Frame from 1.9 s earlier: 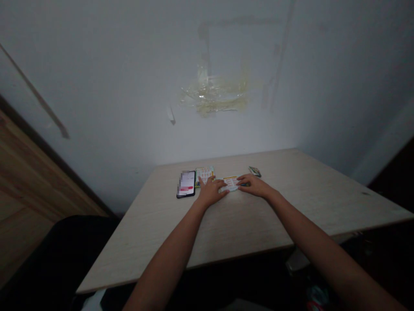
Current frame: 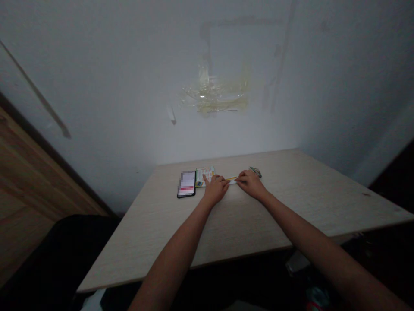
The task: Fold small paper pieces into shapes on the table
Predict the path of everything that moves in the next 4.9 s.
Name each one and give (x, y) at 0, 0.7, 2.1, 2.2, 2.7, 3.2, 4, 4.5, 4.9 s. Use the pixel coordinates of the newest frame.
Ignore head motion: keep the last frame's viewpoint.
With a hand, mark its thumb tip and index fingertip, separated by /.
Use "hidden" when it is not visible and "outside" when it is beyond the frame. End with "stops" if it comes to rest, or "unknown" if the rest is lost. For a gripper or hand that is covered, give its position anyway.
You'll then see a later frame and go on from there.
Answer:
right hand: (238, 182)/(235, 181) (238, 182)/(234, 179) (236, 186)/(231, 182) (236, 186)/(231, 182) (236, 186)/(231, 183) (235, 186)/(230, 183) (235, 187)/(230, 183) (234, 190)/(230, 183) (235, 191)/(230, 183)

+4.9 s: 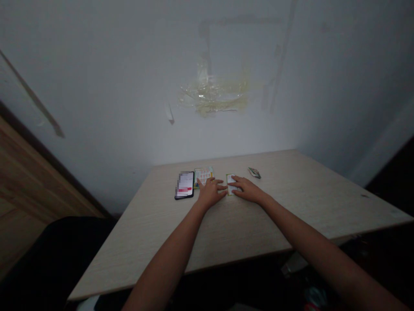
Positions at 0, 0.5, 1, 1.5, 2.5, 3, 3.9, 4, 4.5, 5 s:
right hand: (233, 192)/(228, 185) (234, 188)/(229, 181) (234, 191)/(229, 182) (234, 191)/(229, 182) (235, 186)/(234, 187) (237, 189)/(234, 188) (238, 196)/(234, 187) (238, 196)/(234, 187) (238, 188)/(237, 189) (237, 183)/(236, 182)

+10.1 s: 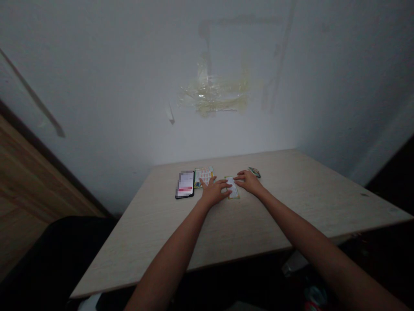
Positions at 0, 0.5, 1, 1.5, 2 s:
right hand: (236, 181)/(234, 179) (237, 187)/(235, 180) (238, 193)/(235, 181) (240, 198)/(235, 181) (239, 190)/(237, 186)

